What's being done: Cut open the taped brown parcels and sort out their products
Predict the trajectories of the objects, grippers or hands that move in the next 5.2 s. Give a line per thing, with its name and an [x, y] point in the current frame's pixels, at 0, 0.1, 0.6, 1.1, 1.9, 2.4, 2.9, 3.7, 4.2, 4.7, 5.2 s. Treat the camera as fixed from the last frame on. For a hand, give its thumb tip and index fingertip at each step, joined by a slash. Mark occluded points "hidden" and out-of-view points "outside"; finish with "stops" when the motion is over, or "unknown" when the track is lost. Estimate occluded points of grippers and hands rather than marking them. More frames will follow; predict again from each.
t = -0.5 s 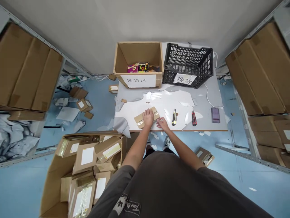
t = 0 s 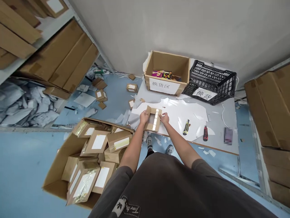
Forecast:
small taped brown cardboard parcel: [153, 119] [151, 119] [154, 118] [154, 120] [154, 120] [155, 118] [155, 119] [152, 119] [146, 115] [141, 113] [144, 114]
translucent white wrapping sheet: hidden [151, 118] [151, 118] [152, 120] [150, 118] [151, 115] [152, 116] [152, 118] [164, 115] [169, 120] [167, 119]
blue, yellow and white product box: hidden hidden hidden hidden hidden hidden hidden [154, 118] [173, 118] [169, 121] [169, 120]
left hand: [148, 113]/[149, 109] [144, 114]/[143, 109] [153, 122]/[153, 124] [155, 133]/[155, 126] [156, 132]/[154, 124] [157, 130]/[155, 121] [158, 131]/[156, 123] [153, 132]/[149, 115] [146, 127]/[149, 128] [139, 126]/[141, 124] [142, 127]/[144, 121]

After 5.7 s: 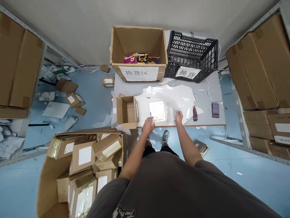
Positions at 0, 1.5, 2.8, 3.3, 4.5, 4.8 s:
translucent white wrapping sheet: [165, 113] [183, 112] stops
blue, yellow and white product box: [157, 111] [157, 111] [158, 79] [154, 81] [157, 65] [152, 49]
left hand: [154, 124]/[153, 117] [156, 112]/[152, 106] [178, 107]/[169, 87] [160, 98]/[152, 79] [161, 84]/[160, 60] [146, 57]/[141, 33]
right hand: [177, 111]/[174, 111] [159, 119]/[159, 112] [175, 104]/[179, 87] [163, 112]/[161, 98] [163, 81]/[166, 63] [149, 55]/[156, 33]

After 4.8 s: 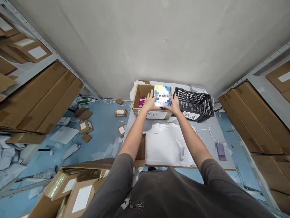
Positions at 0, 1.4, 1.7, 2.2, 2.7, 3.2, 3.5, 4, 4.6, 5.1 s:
small taped brown cardboard parcel: [141, 149] [141, 149] [141, 149] [141, 149] [143, 145] [162, 139] [203, 150] [233, 180] [203, 168] [203, 168]
translucent white wrapping sheet: [167, 147] [184, 151] [179, 150] [139, 146] [142, 145] [163, 141] [217, 159] [276, 210] hidden hidden
blue, yellow and white product box: [163, 96] hidden [163, 103] stops
left hand: [162, 108]/[159, 94] [173, 155]/[174, 155] [174, 152]/[177, 151] [132, 159]/[134, 150] [137, 161]/[139, 159] [154, 162]/[155, 161] [204, 174]/[203, 173] [257, 206]/[265, 200] [201, 168]/[200, 158] outside
right hand: [163, 106]/[169, 94] [198, 158]/[196, 157] [188, 155]/[185, 154] [142, 145]/[141, 147] [143, 159]/[143, 152] [164, 163]/[167, 153] [212, 180]/[219, 174] [264, 217]/[284, 213] [222, 167]/[226, 155] [122, 213]/[110, 205]

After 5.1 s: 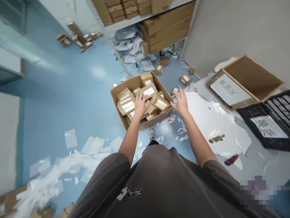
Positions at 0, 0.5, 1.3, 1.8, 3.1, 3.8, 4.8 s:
brown parcel with white label and shiny yellow tape: [127, 105] [134, 112] [136, 95] [200, 103] [201, 116] [204, 115] [201, 115]
left hand: [150, 103]/[148, 95] [125, 109]/[121, 103] [133, 103]/[132, 98] [192, 109]/[197, 104] [192, 118]/[198, 114] [194, 120]/[202, 115] [193, 118]/[198, 112]
right hand: [171, 103]/[173, 91] [134, 103]/[131, 95] [144, 100]/[140, 93] [204, 113]/[206, 106] [197, 125]/[201, 118] [196, 122]/[201, 116] [197, 125]/[202, 120]

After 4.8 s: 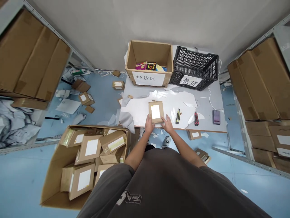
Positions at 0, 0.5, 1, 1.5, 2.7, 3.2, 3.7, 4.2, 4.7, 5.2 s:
yellow and black utility knife: [178, 116] [178, 116] [178, 116] [178, 116] [178, 116] [153, 108] [151, 108] [167, 119] [170, 124] [167, 125]
left hand: [154, 123]/[152, 115] [155, 121]/[153, 114] [158, 126]/[157, 117] [156, 125]/[157, 118] [154, 120]/[145, 109] [155, 119]/[147, 109] [156, 118]/[147, 109] [155, 117]/[146, 109] [157, 125]/[161, 118] [157, 123]/[161, 118]
right hand: [162, 124]/[161, 116] [161, 121]/[160, 115] [160, 124]/[160, 117] [163, 125]/[161, 117] [178, 116]/[179, 115] [156, 110]/[155, 106] [154, 113]/[151, 109] [170, 124]/[167, 121] [170, 126]/[169, 125] [166, 127]/[164, 126]

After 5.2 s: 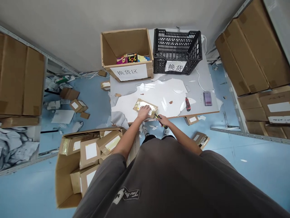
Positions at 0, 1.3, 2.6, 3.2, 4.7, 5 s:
yellow and black utility knife: [158, 117] [159, 111] [153, 110] [143, 98] [153, 103] [154, 105]
brown parcel with white label and shiny yellow tape: [146, 109] [144, 111] [145, 112] [141, 108] [139, 98] [139, 99]
left hand: [149, 117]/[152, 111] [149, 109]/[150, 107] [144, 107]/[138, 105] [141, 118]/[144, 111] [144, 105]/[145, 98] [146, 106]/[146, 97]
right hand: [157, 119]/[156, 118] [159, 114]/[158, 111] [147, 111]/[152, 110] [141, 103]/[145, 100] [149, 104]/[154, 104] [150, 105]/[155, 106]

